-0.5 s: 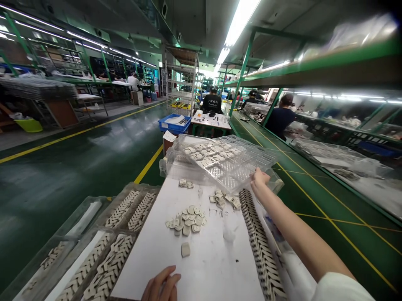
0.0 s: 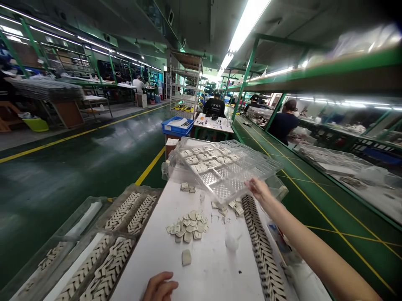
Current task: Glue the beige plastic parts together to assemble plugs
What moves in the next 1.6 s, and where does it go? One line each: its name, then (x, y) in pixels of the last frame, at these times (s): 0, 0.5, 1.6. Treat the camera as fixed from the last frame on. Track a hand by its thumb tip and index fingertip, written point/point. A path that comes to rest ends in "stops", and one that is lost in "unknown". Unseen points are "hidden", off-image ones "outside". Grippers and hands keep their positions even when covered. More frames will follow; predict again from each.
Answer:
clear compartment tray of beige parts: (223, 166) (234, 176) (186, 179)
right hand: (252, 174)/(251, 175) (277, 172)/(274, 174) (215, 150)/(215, 150)

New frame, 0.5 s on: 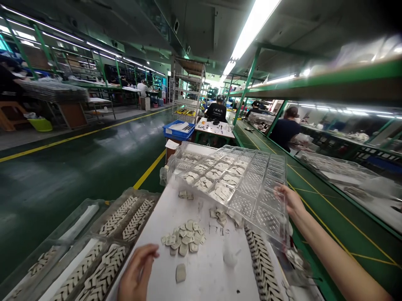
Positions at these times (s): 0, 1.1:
clear compartment tray of beige parts: (234, 184) (184, 186)
right hand: (278, 181)/(275, 183) (215, 156)/(215, 157)

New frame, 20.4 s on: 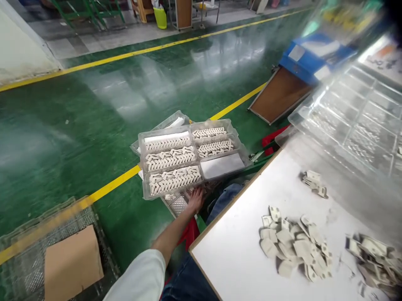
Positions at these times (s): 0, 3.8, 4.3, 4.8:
stack of beige plastic parts: hidden (183, 191) outside outside
left hand: (207, 196)/(205, 189) (186, 191)/(183, 190) outside outside

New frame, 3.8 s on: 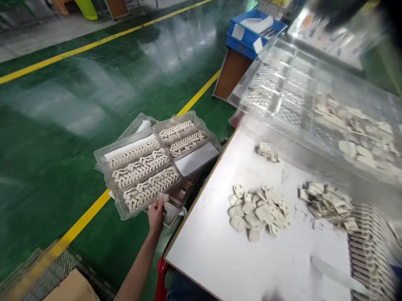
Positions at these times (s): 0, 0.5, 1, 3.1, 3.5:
stack of beige plastic parts: (163, 198) (371, 198) (372, 204) hidden hidden
left hand: (166, 198)/(163, 197) outside/(342, 202) (378, 216)/(372, 202) unknown

